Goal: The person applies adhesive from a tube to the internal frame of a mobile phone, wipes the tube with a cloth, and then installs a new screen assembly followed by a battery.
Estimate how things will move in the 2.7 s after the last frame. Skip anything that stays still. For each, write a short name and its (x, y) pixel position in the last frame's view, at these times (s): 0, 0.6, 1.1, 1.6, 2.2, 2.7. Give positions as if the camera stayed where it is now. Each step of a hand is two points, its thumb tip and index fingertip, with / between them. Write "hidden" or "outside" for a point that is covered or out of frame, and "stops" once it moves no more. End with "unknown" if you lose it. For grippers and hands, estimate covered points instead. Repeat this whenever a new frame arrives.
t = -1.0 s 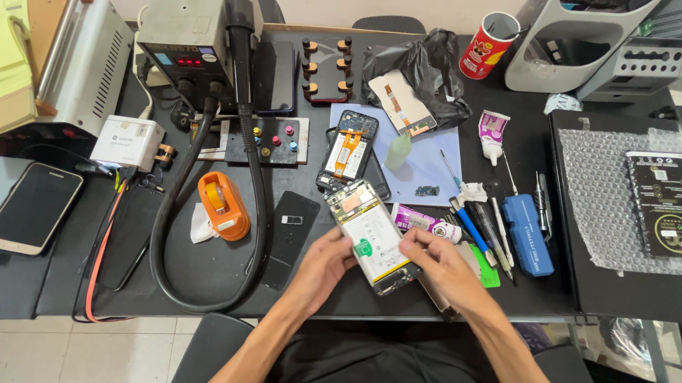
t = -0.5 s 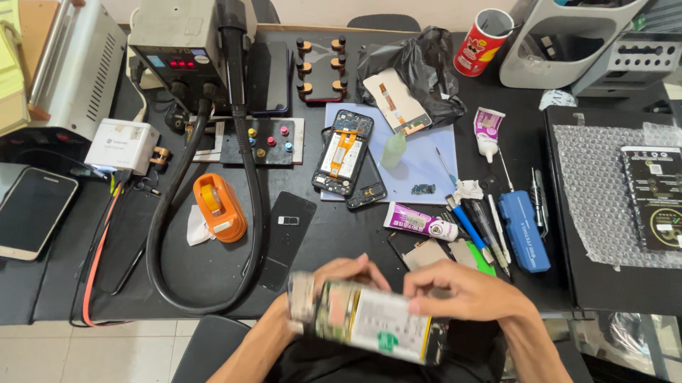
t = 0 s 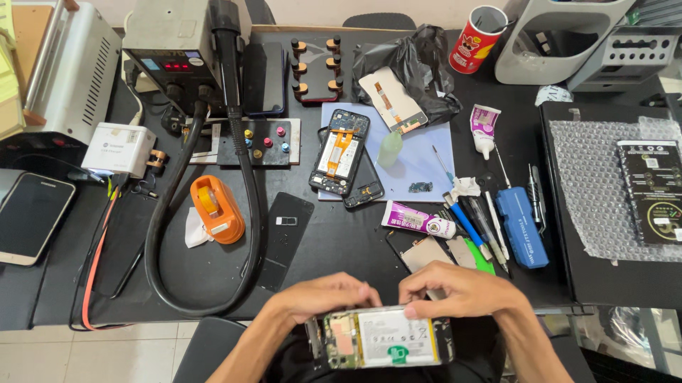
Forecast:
opened phone frame with white battery and green sticker: (385, 337) (408, 261) (392, 262) (382, 250) (348, 273) (359, 289)
left hand: (369, 289)/(379, 315) (331, 234)/(348, 221) (344, 240)/(350, 245) (333, 236)/(348, 226) (343, 237)/(352, 237) (366, 254)/(373, 255)
right hand: (406, 316)/(412, 318) (440, 250)/(439, 261) (423, 254)/(421, 263) (413, 246)/(412, 256) (388, 277)/(383, 280) (509, 209)/(510, 202)

